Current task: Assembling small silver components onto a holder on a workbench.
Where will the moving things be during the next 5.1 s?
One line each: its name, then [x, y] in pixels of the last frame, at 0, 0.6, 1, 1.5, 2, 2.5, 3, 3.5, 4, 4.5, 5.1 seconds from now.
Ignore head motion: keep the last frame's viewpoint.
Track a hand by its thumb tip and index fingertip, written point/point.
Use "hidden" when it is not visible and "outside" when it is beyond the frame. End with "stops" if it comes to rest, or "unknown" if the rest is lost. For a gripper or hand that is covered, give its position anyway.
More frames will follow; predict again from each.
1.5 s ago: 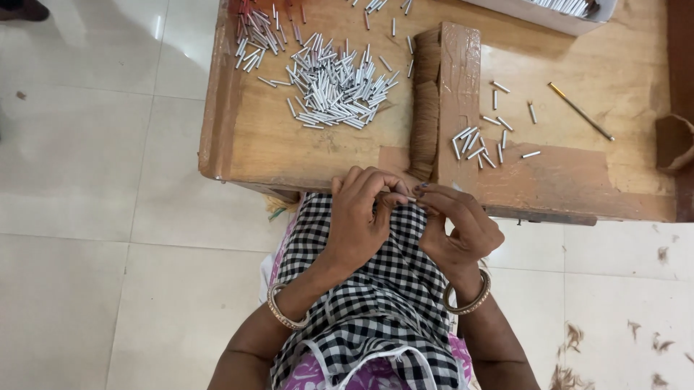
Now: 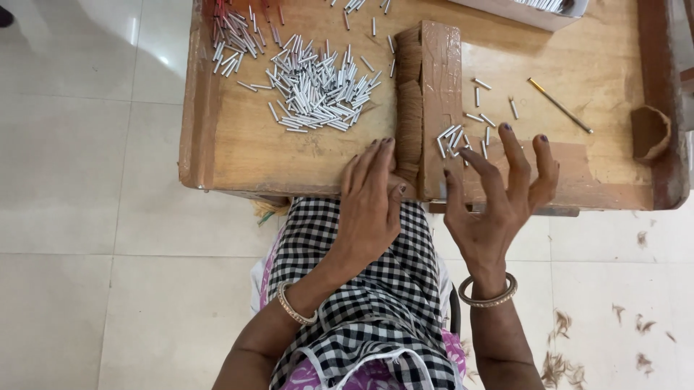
tuft of brown bristles: hidden hidden [429, 177] [425, 191] [400, 184] [401, 192] hidden hidden hidden hidden hidden
left hand: [395, 184]/[388, 141] [409, 165]/[407, 151] [425, 175]/[422, 167] [409, 186]/[419, 184] [339, 159]/[335, 152] [381, 192]/[381, 189] [385, 195]/[385, 191] [382, 193]/[382, 189] [386, 198]/[386, 198] [420, 165]/[420, 123] [433, 151]/[444, 99]
right hand: [453, 172]/[456, 164] [418, 164]/[421, 158] [435, 178]/[440, 174] [454, 189]/[441, 181] [426, 190]/[414, 186] [412, 195]/[412, 192] [430, 196]/[419, 195] [421, 203]/[410, 190] [424, 201]/[416, 202] [467, 176]/[501, 144] [459, 167]/[469, 134]

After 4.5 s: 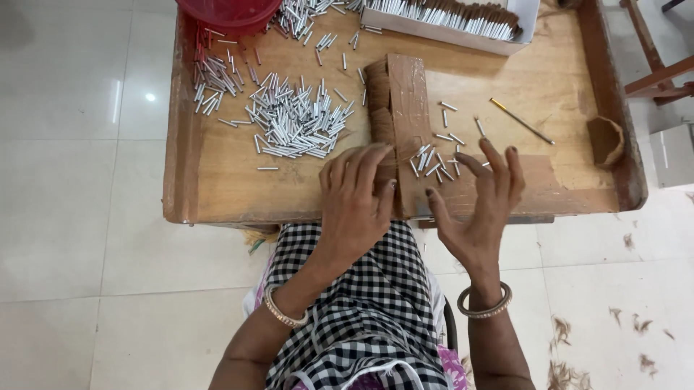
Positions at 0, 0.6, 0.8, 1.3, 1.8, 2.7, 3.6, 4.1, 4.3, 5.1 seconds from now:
left hand: [390, 184]/[384, 147] [401, 170]/[404, 123] [395, 169]/[388, 129] [368, 184]/[360, 135] [355, 155]/[361, 124] [353, 156]/[361, 127] [345, 156]/[356, 123] [349, 164]/[360, 131] [346, 167]/[357, 134] [348, 178]/[356, 141]
right hand: [435, 191]/[460, 159] [427, 183]/[432, 153] [415, 184]/[426, 156] [390, 173]/[389, 167] [384, 177]/[385, 171] [386, 189]/[379, 180] [385, 175]/[386, 165] [388, 196]/[383, 185] [385, 212]/[381, 194] [386, 207]/[384, 197]

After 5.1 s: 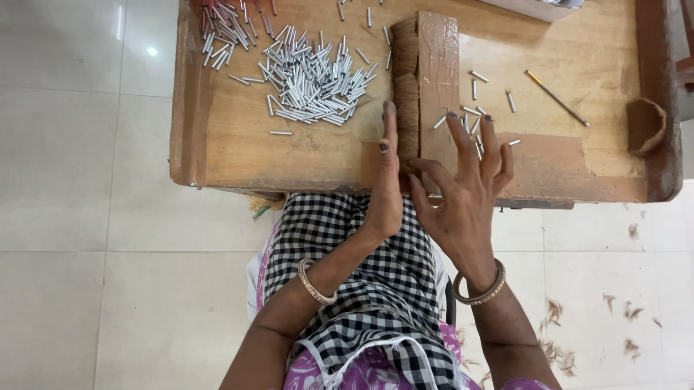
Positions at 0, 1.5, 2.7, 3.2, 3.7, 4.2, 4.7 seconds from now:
small silver tube: [281, 133] [281, 133] [281, 133] [281, 133] [281, 133] [317, 151] [391, 191]
tuft of brown bristles: hidden hidden [418, 182] [419, 194] [403, 190] [383, 189] [400, 186]
left hand: [379, 144]/[387, 105] [410, 217]/[387, 167] [403, 177]/[402, 166] [412, 185]/[410, 180] [396, 189]/[398, 186] [308, 151]/[308, 141] [380, 188]/[380, 186]
right hand: [412, 179]/[412, 168] [419, 184]/[422, 173] [434, 184]/[433, 181] [414, 196]/[436, 162] [420, 186]/[412, 180] [404, 185]/[392, 180] [422, 186]/[411, 185]

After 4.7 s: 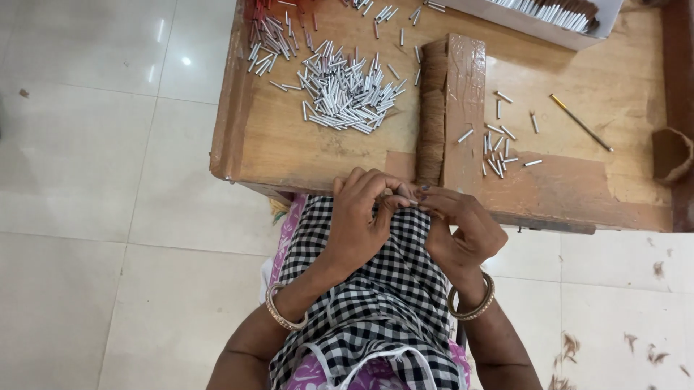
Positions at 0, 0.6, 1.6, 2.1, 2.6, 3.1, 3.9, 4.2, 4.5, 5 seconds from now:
small silver tube: [412, 202] [407, 196] [395, 193] [411, 203] [421, 210] hidden hidden hidden hidden hidden
tuft of brown bristles: hidden hidden hidden hidden hidden hidden [434, 188] [445, 194] [442, 195] [420, 203]
left hand: [400, 198]/[400, 197] [387, 190]/[389, 189] [385, 192]/[385, 190] [398, 199]/[399, 199] [404, 201]/[408, 207] [414, 202]/[401, 160] [420, 183]/[424, 169] [448, 196]/[438, 182] [439, 197]/[433, 190] [415, 204]/[411, 197]
right hand: [441, 200]/[431, 198] [422, 202]/[418, 182] [427, 210]/[418, 201] [430, 207]/[425, 200] [441, 211]/[436, 206] [474, 189]/[484, 176] [450, 188]/[454, 185] [448, 199]/[461, 194] [444, 200]/[449, 190] [433, 202]/[428, 195]

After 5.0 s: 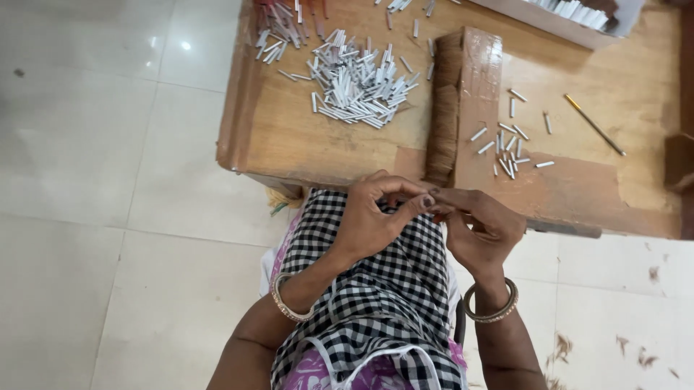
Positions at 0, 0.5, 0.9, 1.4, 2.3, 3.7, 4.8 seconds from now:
tuft of brown bristles: [434, 202] [426, 188] [442, 198] hidden hidden hidden hidden
tuft of brown bristles: hidden hidden hidden hidden hidden [451, 182] [440, 210]
left hand: [428, 202]/[424, 195] [353, 133]/[354, 125] [420, 198]/[424, 195] [416, 189]/[417, 188] [406, 186]/[407, 189] [438, 181]/[442, 167] [434, 212]/[432, 207]
right hand: [446, 200]/[442, 194] [446, 199]/[434, 193] [447, 200]/[453, 199] [456, 200]/[449, 193] [442, 203]/[445, 176] [454, 186]/[461, 180] [455, 208]/[447, 204]

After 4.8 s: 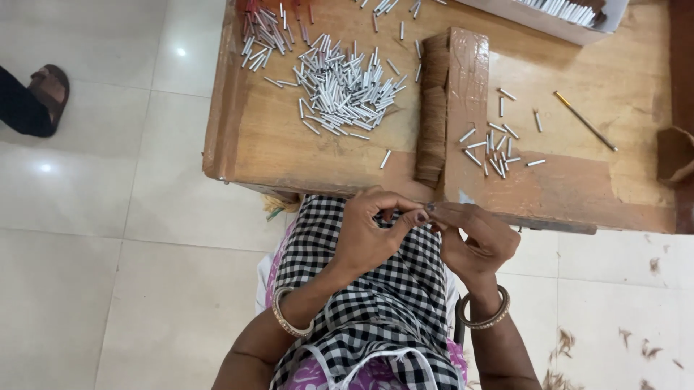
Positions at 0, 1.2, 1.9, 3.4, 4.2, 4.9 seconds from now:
small silver tube: [385, 159] [426, 204] [418, 198] [428, 221] hidden hidden
tuft of brown bristles: hidden hidden hidden hidden [427, 170] [436, 205]
left hand: [423, 215]/[420, 209] [407, 198]/[410, 198] [399, 191]/[398, 193] [403, 217]/[414, 214] [419, 179]/[421, 163] [433, 194]/[428, 190]
right hand: [443, 210]/[434, 206] [454, 206]/[442, 201] [432, 206]/[426, 183] [441, 219]/[436, 219] [433, 177]/[437, 170] [446, 204]/[452, 184]

